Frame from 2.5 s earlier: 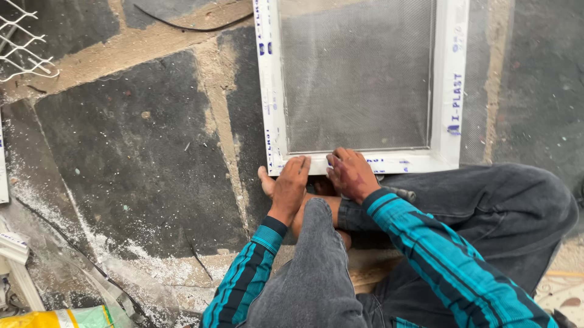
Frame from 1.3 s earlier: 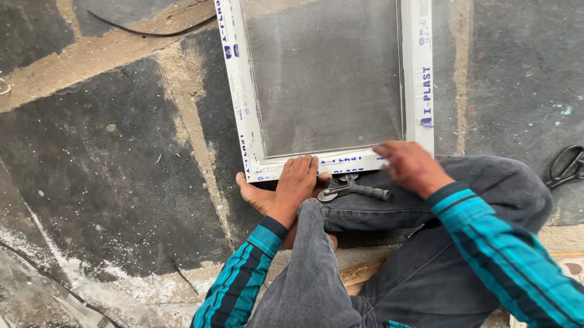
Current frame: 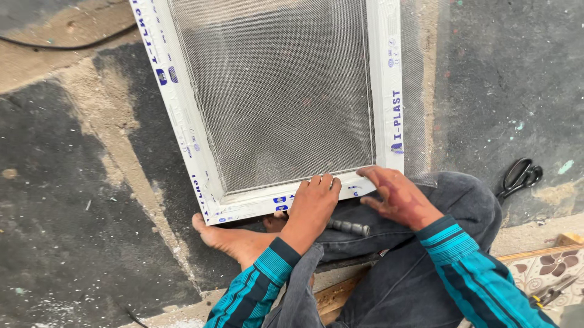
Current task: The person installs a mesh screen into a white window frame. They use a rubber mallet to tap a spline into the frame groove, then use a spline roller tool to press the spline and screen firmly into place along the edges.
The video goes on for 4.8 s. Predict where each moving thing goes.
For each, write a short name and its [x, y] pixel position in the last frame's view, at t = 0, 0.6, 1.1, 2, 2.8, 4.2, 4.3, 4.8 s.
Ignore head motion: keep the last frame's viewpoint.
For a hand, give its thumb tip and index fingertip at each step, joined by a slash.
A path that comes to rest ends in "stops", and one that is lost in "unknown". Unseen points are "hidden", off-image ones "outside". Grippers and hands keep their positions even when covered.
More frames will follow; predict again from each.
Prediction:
left hand: [327, 200]/[335, 180] [328, 212]/[335, 187] [324, 215]/[329, 186] [331, 207]/[333, 188] [312, 212]/[311, 189] [280, 217]/[281, 194] [278, 214]/[281, 195] [268, 217]/[263, 191]
right hand: [364, 199]/[359, 170] [355, 203]/[351, 183] [353, 204]/[347, 183] [353, 203]/[348, 181] [350, 206]/[343, 183] [297, 211]/[291, 192] [295, 216]/[292, 194] [296, 217]/[294, 187]

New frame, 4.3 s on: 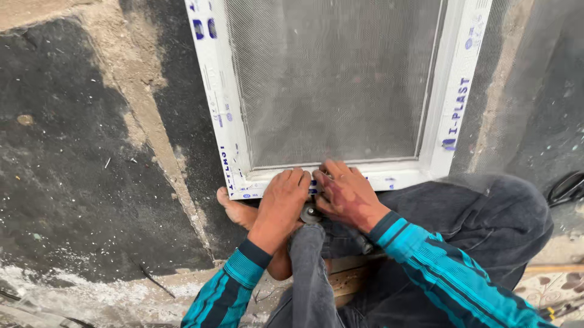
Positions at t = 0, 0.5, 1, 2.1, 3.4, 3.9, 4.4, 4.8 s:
two-wheeled spline roller: [319, 216] [319, 216] [319, 216] [319, 216] [320, 218] [384, 159] [327, 165] [258, 161]
left hand: [300, 195]/[306, 175] [289, 196]/[289, 169] [292, 198]/[295, 173] [287, 196]/[289, 171] [277, 197]/[278, 172] [283, 195]/[287, 173] [285, 197]/[289, 172] [283, 193]/[279, 187]
right hand: [317, 199]/[317, 175] [319, 199]/[321, 168] [312, 193]/[306, 172] [322, 178]/[324, 161] [324, 216]/[330, 189] [403, 169]/[409, 156] [335, 170]/[339, 155] [269, 165]/[270, 155]

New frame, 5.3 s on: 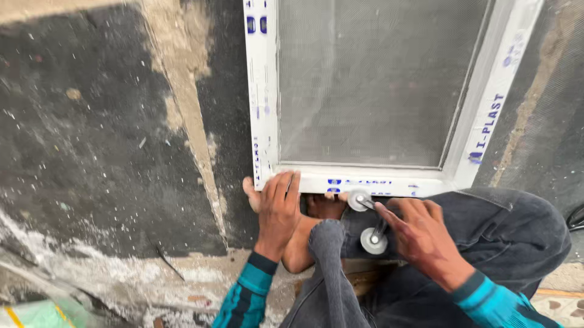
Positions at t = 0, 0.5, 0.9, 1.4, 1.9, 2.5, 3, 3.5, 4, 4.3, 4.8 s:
two-wheeled spline roller: [380, 220] [387, 203] [387, 203] [387, 203] [387, 203] [387, 203] [387, 203] [387, 203] [375, 205] [376, 205] [459, 182]
left hand: [296, 193]/[296, 173] [289, 195]/[295, 172] [288, 195]/[294, 171] [290, 196]/[296, 167] [286, 193]/[293, 169] [283, 196]/[281, 171] [277, 192]/[280, 169] [274, 187]/[277, 165] [276, 175]/[285, 153] [280, 165]/[288, 145] [285, 151]/[292, 141]
right hand: [402, 230]/[378, 203] [311, 189]/[306, 172] [313, 191]/[306, 174] [313, 190]/[309, 173] [310, 187]/[305, 170] [301, 197]/[293, 175] [300, 191]/[293, 173] [295, 185]/[287, 169] [356, 199]/[356, 165] [361, 197]/[357, 159] [422, 167]/[487, 119]

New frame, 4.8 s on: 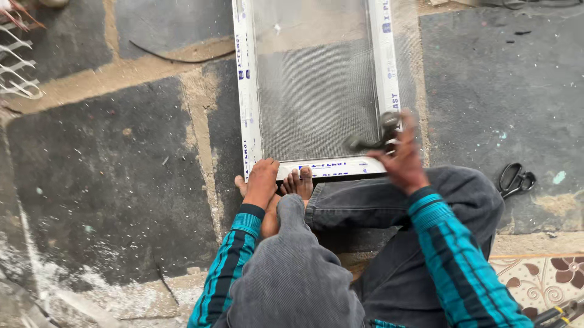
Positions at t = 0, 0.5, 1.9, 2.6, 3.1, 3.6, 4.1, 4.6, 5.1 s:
two-wheeled spline roller: [380, 138] [383, 148] [417, 201] [491, 220] [490, 225] [488, 223] [487, 222] [493, 222] [489, 143]
black rubber spline strip: [184, 61] [184, 61] [184, 61] [184, 61] [184, 61] [184, 61] [186, 61] [179, 62] [190, 107]
left hand: [273, 178]/[278, 168] [274, 191]/[279, 175] [292, 196]/[290, 190] [318, 197]/[319, 190] [324, 193]/[326, 188] [231, 74]/[234, 74] [227, 50]/[226, 50] [206, 47]/[205, 49] [205, 120]/[208, 122]
right hand: [368, 155]/[399, 114] [397, 158]/[397, 153] [410, 222]/[423, 201] [466, 232]/[494, 224] [463, 234]/[489, 228] [457, 235]/[474, 234] [471, 217]/[487, 219] [470, 220]/[493, 213] [470, 173]/[479, 151]

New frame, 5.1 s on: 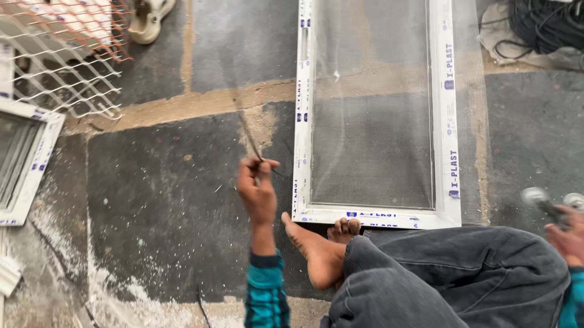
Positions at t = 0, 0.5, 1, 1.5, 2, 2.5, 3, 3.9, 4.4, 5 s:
two-wheeled spline roller: [557, 210] [546, 218] stops
black rubber spline strip: [255, 150] [322, 181] [310, 202] [288, 203] [293, 206] [289, 201] [306, 205] [303, 205] [290, 202] [286, 192]
left hand: [265, 161]/[267, 162] [337, 201]/[335, 194] [223, 177]/[223, 175] [229, 193]/[217, 186] [342, 198]/[343, 217] [334, 191]/[326, 211] [357, 212]/[351, 225] [362, 224]/[358, 223] [339, 218]/[338, 221] [350, 223]/[347, 227]
right hand: [531, 238]/[542, 215] [353, 238]/[353, 202] [404, 231]/[388, 213] [391, 217]/[389, 212] [347, 228]/[348, 225] [341, 240]/[342, 239] [363, 232]/[361, 228] [361, 223]/[358, 232] [349, 229]/[349, 231] [366, 260]/[368, 261]

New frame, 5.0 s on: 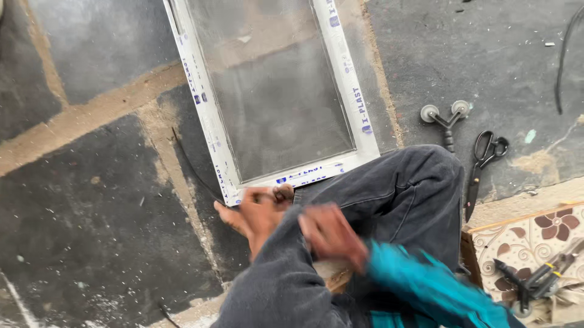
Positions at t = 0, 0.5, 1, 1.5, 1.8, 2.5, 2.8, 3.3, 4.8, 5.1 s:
black rubber spline strip: [203, 182] [216, 191] [217, 192] [209, 190] [216, 190] [211, 190] [207, 189] [211, 190] [211, 185] [210, 184]
left hand: [287, 188]/[285, 193] [297, 187]/[298, 188] [302, 194]/[300, 202] [284, 193]/[285, 199] [293, 201]/[297, 199] [301, 205]/[304, 200] [293, 203]/[295, 197] [301, 205]/[301, 198] [297, 200]/[289, 197] [286, 196]/[261, 194]
right hand: [303, 219]/[306, 219] [438, 126]/[439, 113] [309, 196]/[307, 193] [342, 212]/[343, 209] [366, 164]/[357, 159] [305, 199]/[316, 201] [305, 199]/[315, 199] [311, 199]/[315, 200] [297, 204]/[301, 205] [290, 209]/[297, 209]

